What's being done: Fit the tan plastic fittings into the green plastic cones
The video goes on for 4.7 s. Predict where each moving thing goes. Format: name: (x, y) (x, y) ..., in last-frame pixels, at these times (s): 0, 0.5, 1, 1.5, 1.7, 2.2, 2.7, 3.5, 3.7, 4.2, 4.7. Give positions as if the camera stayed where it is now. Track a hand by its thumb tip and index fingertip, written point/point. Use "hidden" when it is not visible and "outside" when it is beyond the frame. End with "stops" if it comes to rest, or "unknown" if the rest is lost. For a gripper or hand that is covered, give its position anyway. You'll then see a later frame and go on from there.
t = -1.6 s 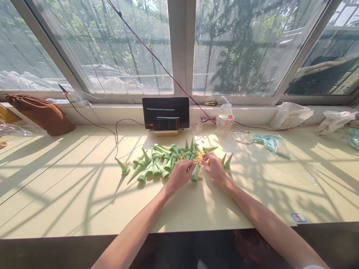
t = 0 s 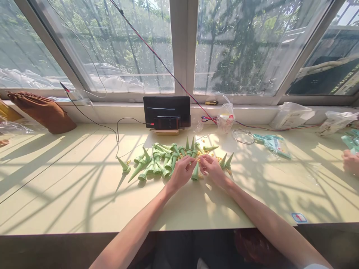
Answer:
green plastic cone: (195, 173) (195, 173) (195, 173) (195, 173) (195, 172) (194, 164) (194, 154) (189, 153) stops
tan plastic fitting: (198, 159) (199, 159) (204, 155) (206, 154) (206, 154) (207, 154) (207, 153) (206, 154) stops
left hand: (196, 161)/(196, 166) (196, 160)/(196, 166) (199, 166)/(199, 166) (204, 178)/(201, 170) (204, 179)/(201, 170) (200, 169)/(200, 160) (197, 161)/(193, 150) (194, 157)/(189, 153) stops
right hand: (200, 157)/(200, 162) (201, 156)/(202, 163) (204, 153)/(206, 156) (207, 152)/(208, 155) (207, 152)/(208, 156) (209, 152)/(209, 156) (208, 152)/(208, 156) (207, 152)/(207, 157) (206, 153)/(206, 157) stops

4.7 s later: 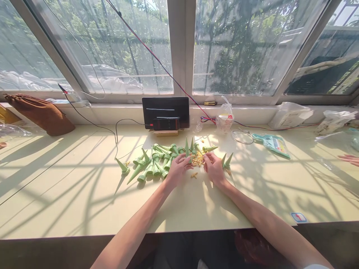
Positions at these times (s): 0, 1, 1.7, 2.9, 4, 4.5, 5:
tan plastic fitting: (204, 157) (202, 157) (198, 159) (196, 160) stops
left hand: (191, 157)/(190, 155) (192, 155)/(193, 158) (194, 158)/(191, 164) (195, 158)/(194, 163) stops
right hand: (204, 154)/(204, 158) (203, 156)/(203, 157) (200, 159)/(200, 160) (199, 161)/(198, 161) (198, 162)/(197, 163) stops

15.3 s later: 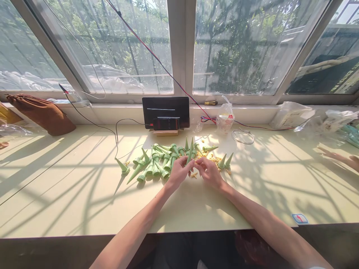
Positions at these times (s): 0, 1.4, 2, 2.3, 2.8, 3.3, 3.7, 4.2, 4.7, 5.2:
green plastic cone: (190, 156) (190, 156) (191, 156) (190, 156) (190, 156) (191, 158) (190, 160) (111, 169) (110, 175) (111, 174)
left hand: (197, 161)/(195, 164) (196, 161)/(195, 165) (197, 162)/(196, 164) (197, 161)/(196, 165) (197, 161)/(196, 164) (196, 161)/(195, 164) (195, 162)/(194, 164) (122, 169)/(119, 174) (120, 177)/(116, 181) (118, 176)/(113, 178)
right hand: (195, 164)/(196, 167) (196, 165)/(194, 169) (196, 164)/(195, 171) (196, 163)/(194, 167) (197, 162)/(196, 170) (200, 159)/(200, 166) (197, 163)/(199, 170) stops

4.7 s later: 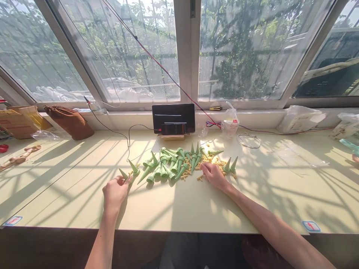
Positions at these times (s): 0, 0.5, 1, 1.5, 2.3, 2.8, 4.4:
left hand: (132, 177)/(128, 181) (130, 176)/(126, 178) (180, 176)/(179, 175) (197, 161)/(197, 161) (193, 164)/(196, 163) (196, 166)/(197, 163) (135, 175)/(128, 170)
right hand: (201, 164)/(202, 173) (201, 164)/(203, 173) (201, 166)/(205, 173) (204, 164)/(204, 166) (203, 166)/(203, 168) (203, 166)/(203, 168) (202, 164)/(202, 162)

